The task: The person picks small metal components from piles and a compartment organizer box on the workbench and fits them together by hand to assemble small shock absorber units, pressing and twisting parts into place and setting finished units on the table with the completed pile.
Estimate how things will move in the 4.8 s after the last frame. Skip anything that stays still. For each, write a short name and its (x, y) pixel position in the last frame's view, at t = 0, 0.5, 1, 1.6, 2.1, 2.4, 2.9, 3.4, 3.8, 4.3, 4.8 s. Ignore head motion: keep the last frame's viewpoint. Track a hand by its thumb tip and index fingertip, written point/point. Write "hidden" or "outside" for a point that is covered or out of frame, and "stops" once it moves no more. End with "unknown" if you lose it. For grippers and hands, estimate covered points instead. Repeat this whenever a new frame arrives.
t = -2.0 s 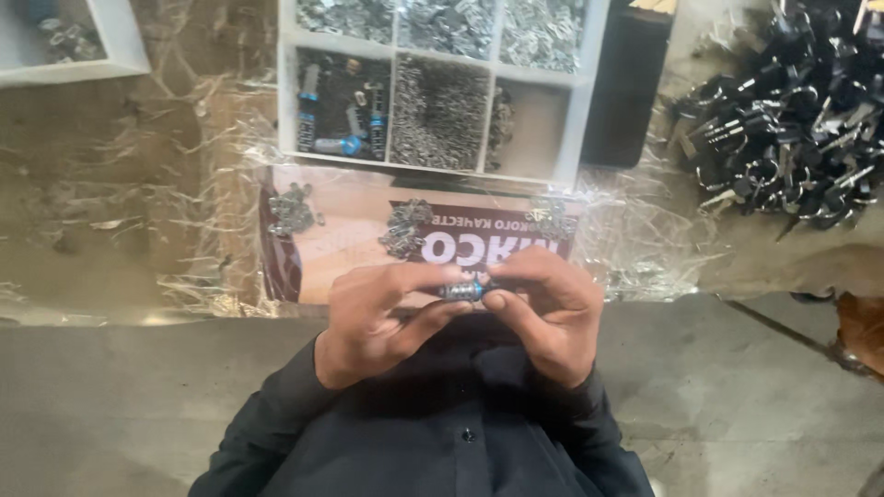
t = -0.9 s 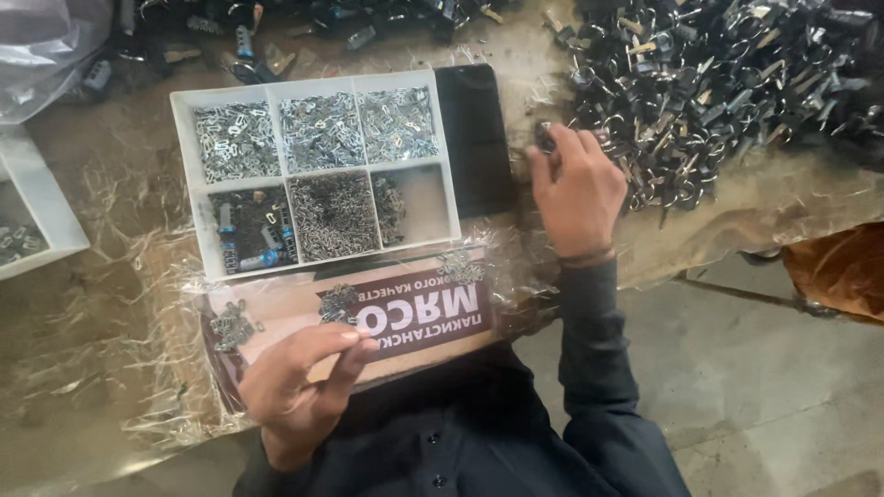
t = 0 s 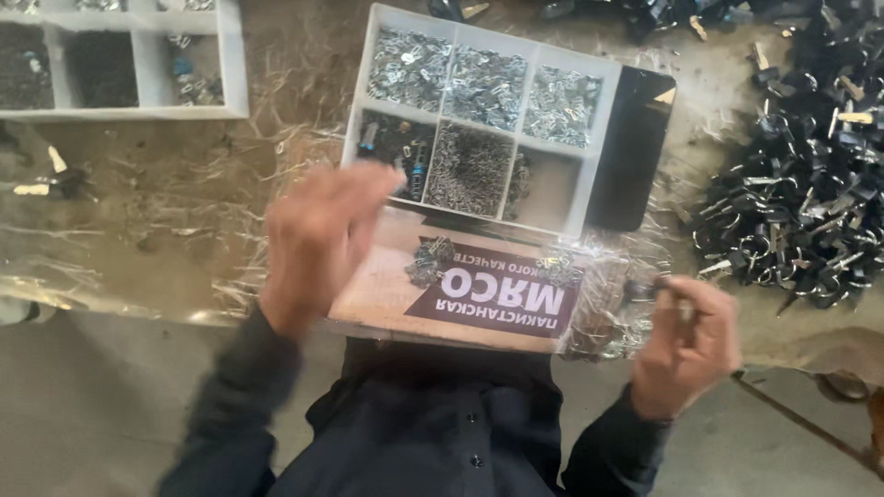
black-headed keys on a ring: (639, 291) (649, 270) stops
metal lock cylinder with blue end: hidden (401, 159) (516, 285) (482, 242) (457, 180) (460, 177) (465, 185) (462, 192) (466, 195) stops
left hand: (371, 197)/(392, 178) (377, 169)/(378, 148) (489, 313)/(503, 273) (477, 262)/(489, 216) (454, 198)/(462, 147) (453, 196)/(455, 149) (444, 205)/(465, 162) (467, 215)/(452, 168) (466, 220)/(458, 169) (468, 220)/(465, 173) (466, 219)/(466, 172)
right hand: (668, 289)/(674, 283) (661, 280)/(682, 275) (513, 296)/(514, 276) (485, 255)/(498, 238) (484, 165)/(486, 153) (479, 192)/(482, 183) (479, 198)/(482, 187) (485, 192)/(483, 195) (503, 199)/(499, 201) (496, 210)/(495, 207) (504, 201)/(504, 199)

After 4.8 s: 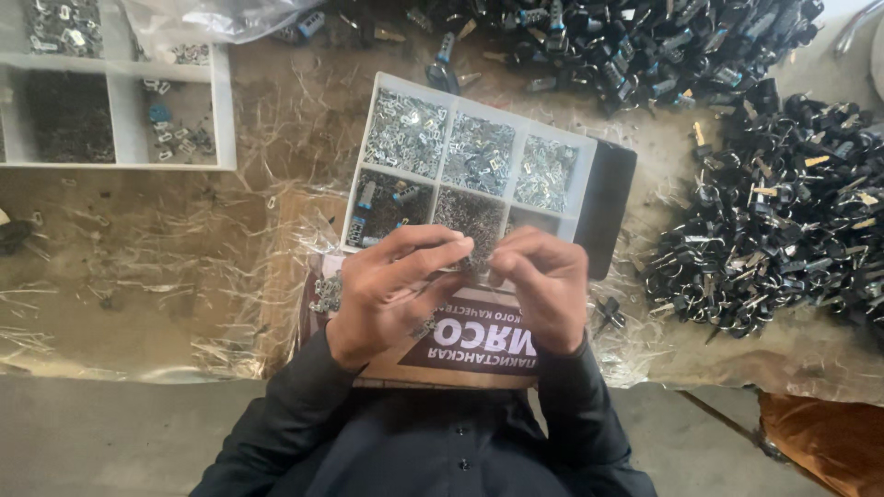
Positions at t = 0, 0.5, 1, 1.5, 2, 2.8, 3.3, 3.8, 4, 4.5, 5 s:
metal lock cylinder with blue end: (468, 262) (463, 260) (464, 261) (459, 249) (456, 234) (454, 247) (461, 245) (460, 245) (456, 243) (458, 247) (462, 248)
left hand: (462, 280)/(467, 242) (467, 276)/(459, 240) (466, 276)/(458, 240) (461, 265)/(461, 225) (453, 255)/(451, 212) (456, 259)/(447, 229) (456, 260)/(456, 228) (448, 265)/(460, 228) (449, 257)/(456, 224) (455, 260)/(455, 228) (455, 261)/(456, 229)
right hand: (491, 257)/(491, 255) (478, 262)/(497, 240) (482, 257)/(487, 245) (481, 231)/(491, 210) (483, 237)/(485, 228) (470, 253)/(468, 243) (475, 248)/(478, 237) (467, 244)/(471, 232) (466, 246)/(471, 234) (474, 253)/(475, 245) (477, 255)/(476, 247)

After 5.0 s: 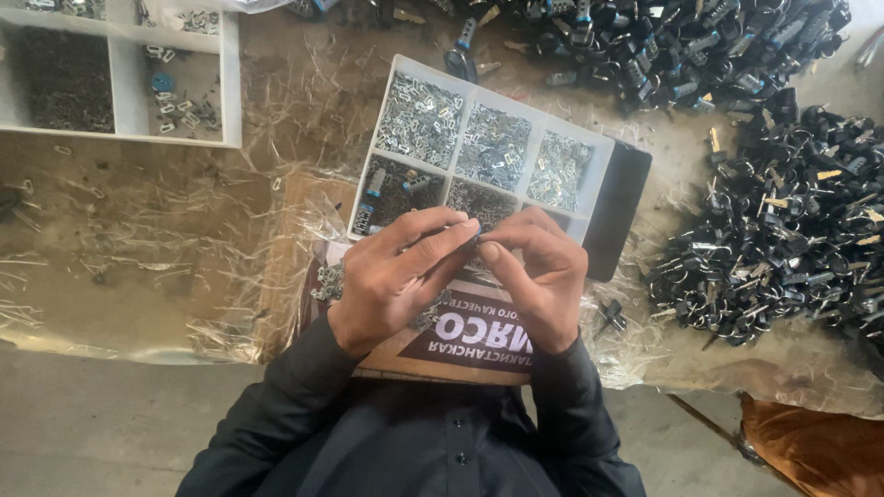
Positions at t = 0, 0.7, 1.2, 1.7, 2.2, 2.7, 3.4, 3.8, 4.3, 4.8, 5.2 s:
metal lock cylinder with blue end: (474, 242) (465, 233) (465, 234) (467, 236) (457, 256) (409, 252) (410, 376) (487, 400) (490, 401) (493, 395) (486, 379)
left hand: (464, 255)/(469, 222) (465, 252)/(453, 215) (464, 251)/(456, 216) (466, 253)/(463, 217) (456, 271)/(452, 238) (430, 282)/(398, 227) (418, 394)/(399, 352) (479, 420)/(488, 382) (481, 417)/(495, 379) (480, 411)/(497, 380) (475, 395)/(486, 358)
right hand: (487, 250)/(486, 242) (475, 215)/(480, 202) (493, 228)/(500, 223) (485, 245)/(487, 236) (480, 275)/(485, 252) (471, 337)/(482, 327) (449, 385)/(458, 361) (501, 381)/(512, 378) (499, 391)/(513, 395) (496, 380)/(503, 358) (481, 346)/(504, 323)

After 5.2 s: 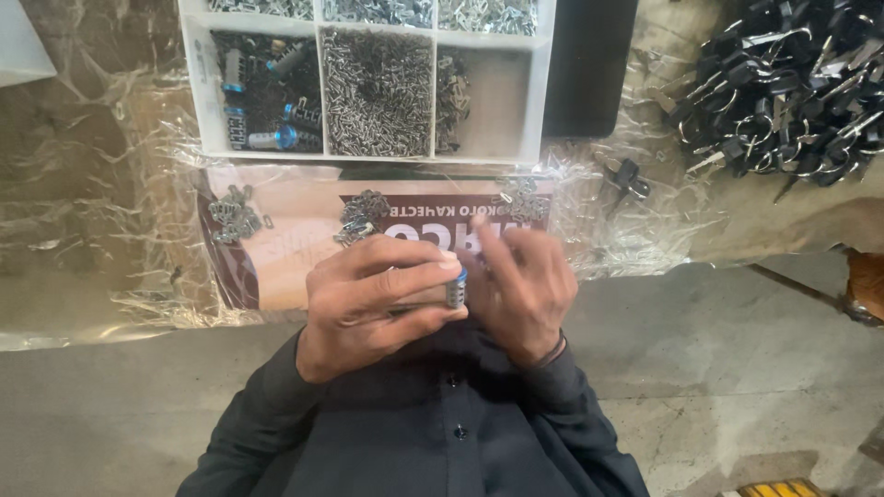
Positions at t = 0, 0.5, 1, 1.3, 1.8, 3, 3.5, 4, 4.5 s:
metal lock cylinder with blue end: (456, 290) (450, 288) (466, 310) (461, 303) (458, 306) (318, 308) (419, 312) (420, 296) (433, 300)
left hand: (451, 311)/(446, 265) (447, 309)/(441, 265) (458, 328)/(461, 281) (459, 326)/(456, 277) (454, 331)/(449, 281) (341, 330)/(297, 290) (418, 334)/(405, 287) (424, 316)/(413, 278) (435, 321)/(422, 282)
right hand: (468, 252)/(484, 218) (465, 298)/(476, 254) (482, 334)/(486, 323) (511, 285)/(521, 284) (485, 303)/(496, 298) (390, 326)/(367, 313) (443, 309)/(454, 311) (454, 298)/(433, 289) (461, 294)/(456, 276)

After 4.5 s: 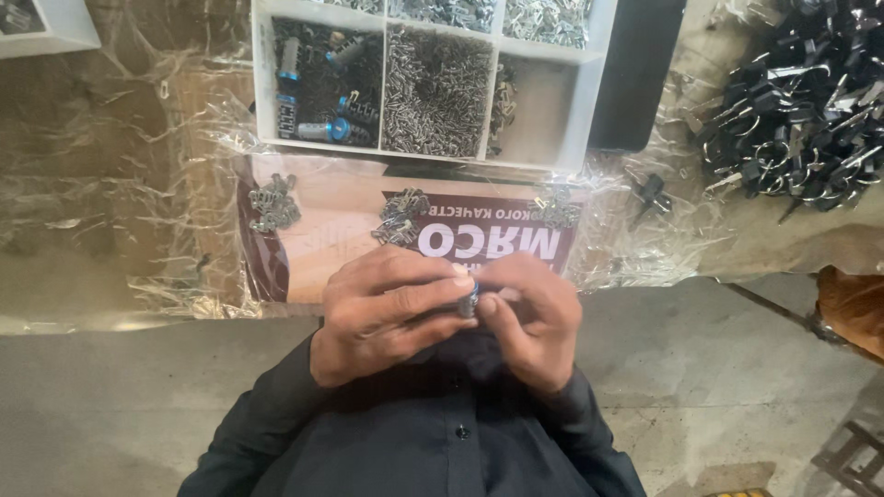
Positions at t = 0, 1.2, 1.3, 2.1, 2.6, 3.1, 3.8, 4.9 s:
metal lock cylinder with blue end: (467, 301) (484, 320) (482, 320) (484, 318) (262, 290) (322, 289) (425, 314) (455, 313)
left hand: (465, 321)/(461, 283) (475, 336)/(474, 290) (475, 340)/(475, 293) (476, 335)/(478, 294) (292, 313)/(230, 273) (342, 310)/(296, 272) (429, 337)/(413, 293) (448, 335)/(447, 293)
right hand: (486, 297)/(483, 278) (500, 330)/(504, 327) (497, 321)/(501, 319) (509, 325)/(518, 300) (353, 293)/(347, 246) (404, 311)/(385, 297) (476, 290)/(481, 288) (473, 316)/(477, 317)

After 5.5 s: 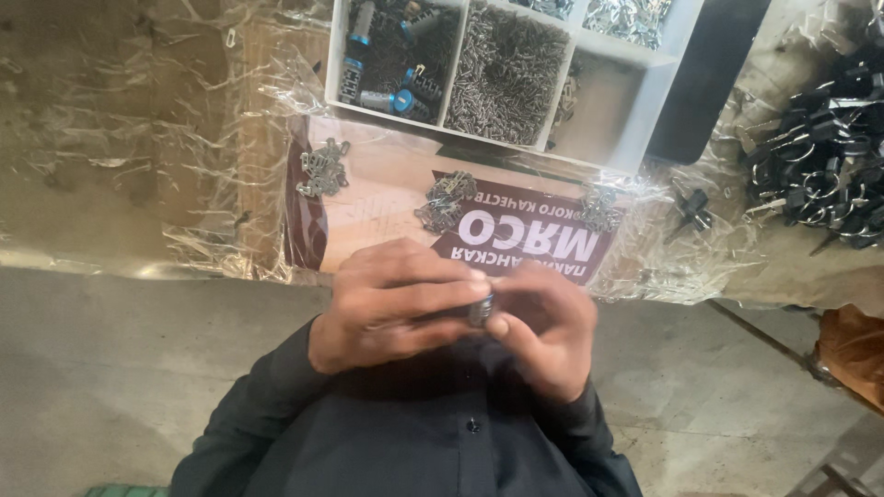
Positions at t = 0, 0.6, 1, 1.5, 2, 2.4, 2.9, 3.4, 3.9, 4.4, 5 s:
black-headed keys on a ring: (692, 207) (692, 207) (692, 207) (692, 207) (692, 207) (692, 207) (692, 207) (605, 289) (553, 277) (535, 288) hidden
metal lock cylinder with blue end: (481, 306) (421, 275) (445, 291) (500, 327) (515, 324) (527, 318) (520, 280) (537, 277) (520, 275) (502, 290) hidden
left hand: (470, 328)/(477, 285) (427, 300)/(407, 248) (449, 316)/(439, 266) (486, 345)/(495, 297) (504, 344)/(515, 299) (511, 340)/(526, 296) (501, 291)/(525, 268) (518, 289)/(545, 263) (507, 290)/(516, 266) (474, 280)/(487, 263) (444, 249)/(439, 234)
right hand: (488, 315)/(493, 280) (455, 275)/(489, 233) (469, 301)/(480, 275) (496, 359)/(504, 347) (527, 332)/(535, 331) (526, 324)/(540, 292) (689, 213)/(726, 199) (593, 296)/(607, 272) (542, 282)/(551, 257) (543, 293)/(539, 272) (726, 240)/(763, 184)

